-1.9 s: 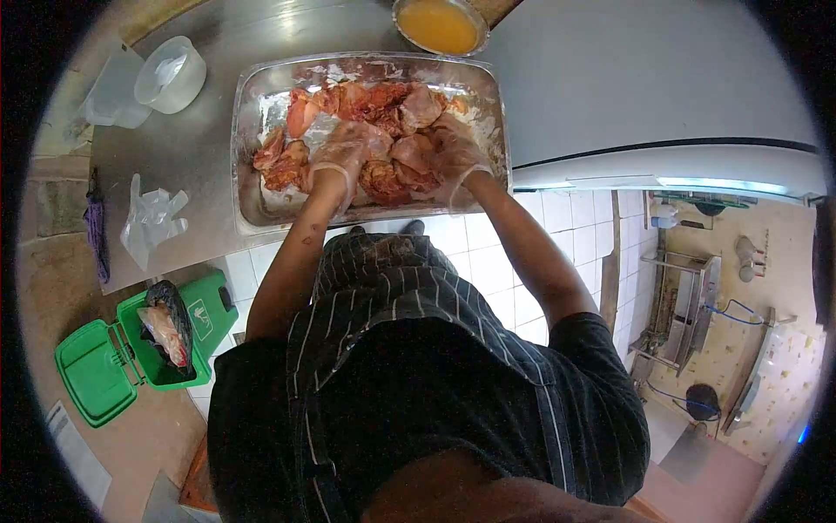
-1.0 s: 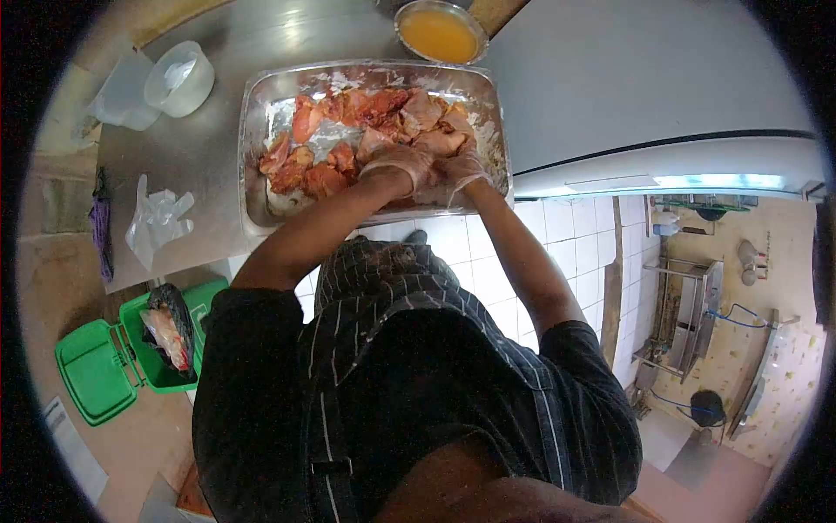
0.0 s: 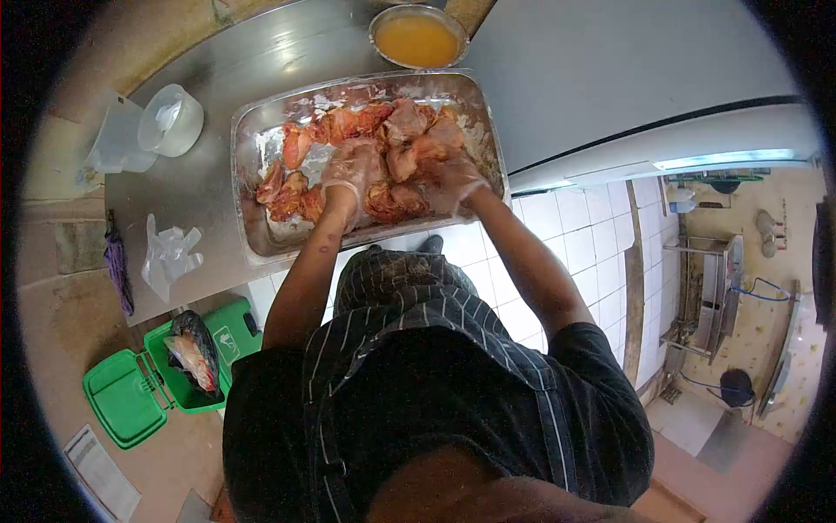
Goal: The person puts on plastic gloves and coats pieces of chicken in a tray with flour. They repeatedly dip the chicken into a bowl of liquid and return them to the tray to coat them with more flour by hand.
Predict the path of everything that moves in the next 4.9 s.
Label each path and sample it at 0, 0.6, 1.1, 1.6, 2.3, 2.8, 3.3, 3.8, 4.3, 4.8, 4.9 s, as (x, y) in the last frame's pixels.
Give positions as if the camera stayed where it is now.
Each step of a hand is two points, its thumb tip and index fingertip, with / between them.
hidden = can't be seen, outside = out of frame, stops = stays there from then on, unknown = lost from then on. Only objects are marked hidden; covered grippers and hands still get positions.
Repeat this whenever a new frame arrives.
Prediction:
pile of raw chicken pieces: (366, 157) (368, 156) (359, 156) (362, 156) (362, 159) (359, 161) (361, 157) (368, 157) (384, 156) (377, 160) (375, 160)
left hand: (376, 146)/(379, 148) (437, 161)/(439, 151) (432, 150)/(429, 145) (429, 178)/(419, 157) (427, 174)/(424, 147) (430, 171)/(426, 153) (401, 162)/(386, 152) (382, 137)/(383, 144) (428, 144)/(421, 141) (439, 196)/(426, 170) (437, 196)/(426, 169)
right hand: (430, 173)/(424, 159) (437, 184)/(436, 151) (426, 179)/(427, 150) (428, 187)/(424, 157) (437, 185)/(439, 157) (438, 182)/(447, 154) (422, 127)/(420, 110) (397, 140)/(392, 129) (450, 156)/(437, 145) (450, 193)/(441, 172) (447, 194)/(437, 175)

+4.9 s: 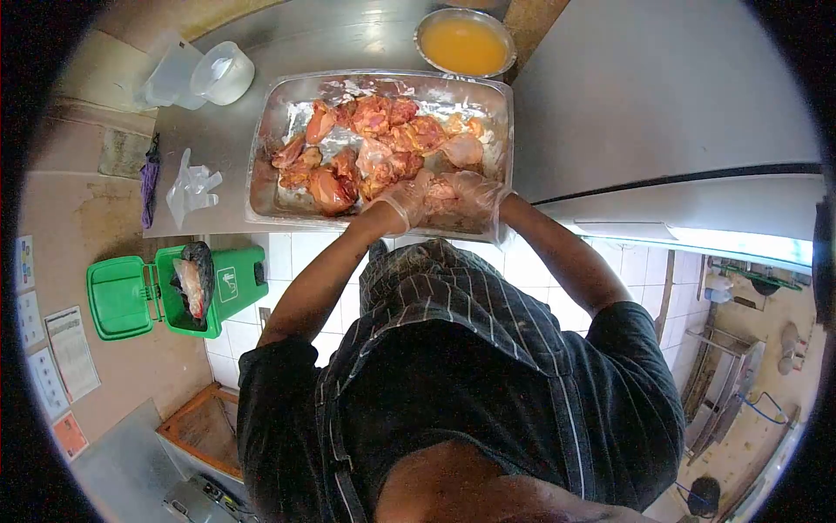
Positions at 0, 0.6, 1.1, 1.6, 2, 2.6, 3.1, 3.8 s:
pile of raw chicken pieces: (379, 154) (375, 152) (372, 152) (378, 152) (374, 151) (375, 154) (355, 159) (288, 181)
left hand: (427, 205)/(424, 175) (435, 185)/(423, 158) (383, 157)/(367, 138) (383, 135)/(375, 129) (410, 146)/(409, 138) (423, 174)/(420, 155) (396, 116)/(387, 103) (210, 167)/(212, 151)
right hand: (441, 206)/(440, 184) (446, 186)/(453, 180) (432, 136)/(427, 123) (406, 138)/(419, 121) (415, 166)/(418, 138) (429, 173)/(429, 157) (429, 159)/(438, 133) unknown

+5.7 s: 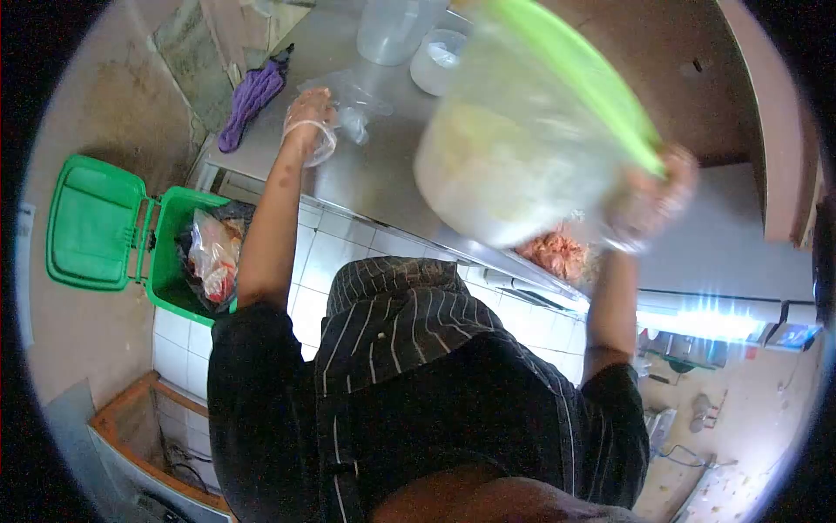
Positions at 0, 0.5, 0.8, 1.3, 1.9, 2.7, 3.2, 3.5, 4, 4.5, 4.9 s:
large clear plastic flour tub: (522, 144) (430, 196) (447, 192) (484, 120) (536, 128) (545, 138) (581, 163) (627, 205) (654, 234) stops
round lime-green lid: (581, 72) (457, 141) (447, 79) (332, 138) (353, 139) stops
spare clear plastic glove: (342, 105) (327, 86) stops
left hand: (328, 95)/(330, 95) (419, 103)/(404, 99) (423, 26)/(412, 21) (337, 130)/(350, 110) (548, 160)/(527, 144) (482, 36)/(463, 34) (194, 230)/(185, 218) (285, 214)/(286, 203) (651, 236)/(661, 223) (619, 246)/(617, 231) (618, 210)/(619, 189)
right hand: (643, 186)/(659, 167) (490, 214)/(516, 186) (507, 156)/(513, 141) (562, 138)/(561, 125) (602, 159)/(604, 152) (615, 170)/(606, 163) (639, 213)/(642, 195) (671, 244)/(672, 242) (656, 268)/(663, 270) (650, 262)/(656, 266) (653, 254)/(658, 257)

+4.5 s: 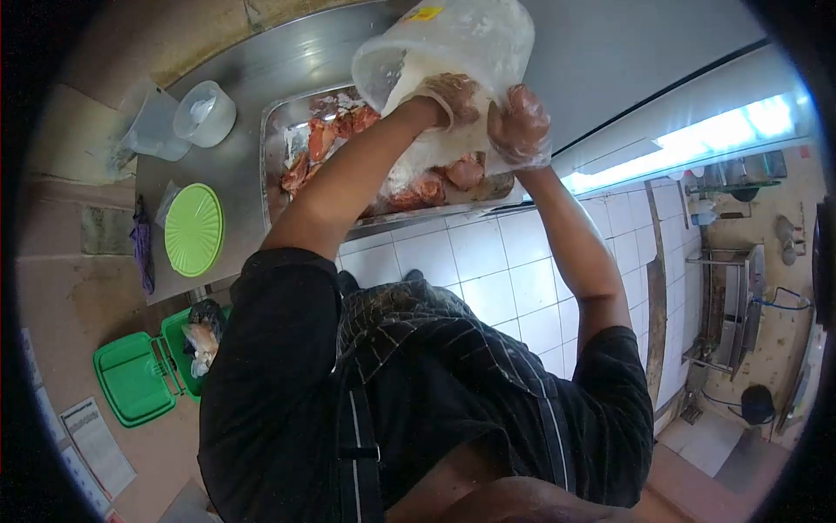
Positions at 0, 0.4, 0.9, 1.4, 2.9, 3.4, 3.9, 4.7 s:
pile of raw chicken pieces: (392, 170) (392, 170) (392, 170) (392, 170) (306, 168) (341, 168) (372, 161) (371, 151)
large clear plastic flour tub: (447, 68) (457, 56) (465, 54) (459, 34) (269, 51) (277, 64) stops
left hand: (474, 111)/(468, 93) (440, 69)/(429, 45) (484, 95)/(485, 81) (485, 45)/(482, 38) (300, 198)/(277, 176) (313, 167)/(312, 177) (368, 131)/(363, 144) (335, 110)/(333, 126)
right hand: (498, 102)/(507, 100) (496, 85)/(507, 83) (511, 84)/(523, 81) (501, 71)/(513, 68) (305, 45)/(313, 39) (441, 150)/(443, 131) (416, 156)/(407, 152) (377, 122)/(373, 127)

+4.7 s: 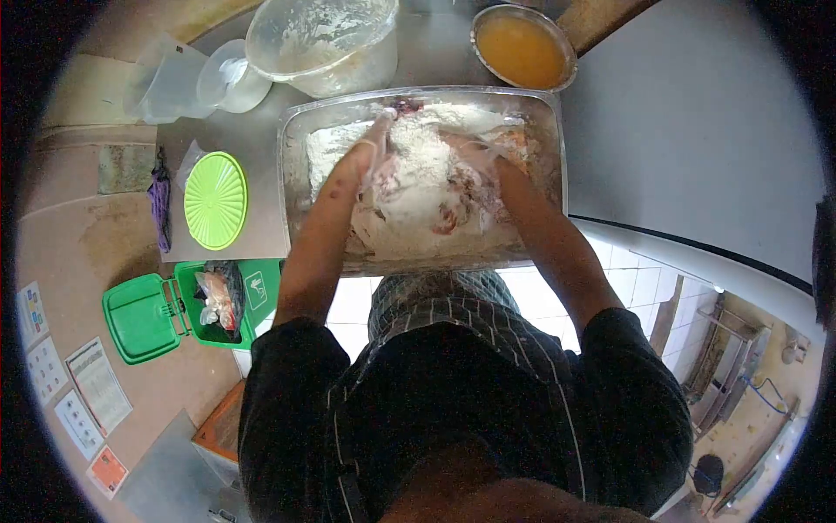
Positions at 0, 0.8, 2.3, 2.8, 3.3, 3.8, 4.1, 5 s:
pile of raw chicken pieces: (425, 177) (397, 190) (407, 181) (399, 179) (399, 179) (395, 177) (389, 176) (402, 189)
left hand: (391, 117)/(385, 126) (384, 138)/(389, 136) (382, 174)/(385, 189) (339, 162)/(331, 158) (335, 146)/(356, 156) (372, 119)/(377, 131) (322, 127)/(318, 132) (355, 190)/(349, 184)
right hand: (439, 142)/(431, 138) (442, 180)/(422, 178) (433, 219)/(426, 204) (460, 178)/(464, 153) (478, 165)/(461, 154) (404, 139)/(407, 128) (462, 135)/(463, 120) (449, 199)/(447, 181)

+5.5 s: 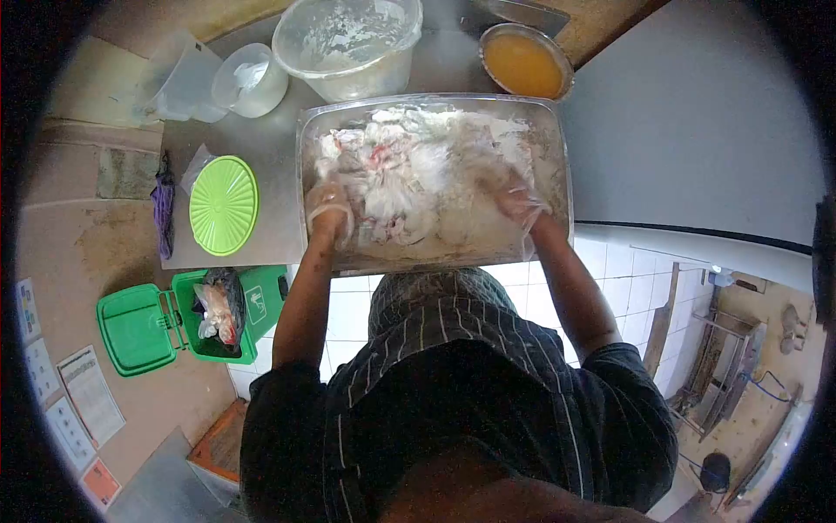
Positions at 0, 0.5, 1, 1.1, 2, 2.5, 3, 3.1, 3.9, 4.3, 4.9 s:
left hand: (347, 181)/(350, 183) (390, 149)/(400, 156) (338, 145)/(333, 152) (350, 129)/(344, 137) (389, 120)/(385, 129) (363, 168)/(351, 161) (356, 157)/(370, 161) (345, 165)/(347, 163) (352, 190)/(348, 182) (388, 169)/(397, 179) (355, 151)/(381, 161)
right hand: (476, 185)/(469, 170) (447, 164)/(431, 149) (484, 135)/(492, 128) (454, 138)/(463, 125) (415, 145)/(409, 135) (460, 174)/(458, 161) (472, 136)/(447, 136) (479, 142)/(476, 131) (492, 173)/(493, 157) (425, 184)/(417, 185) (446, 170)/(447, 152)

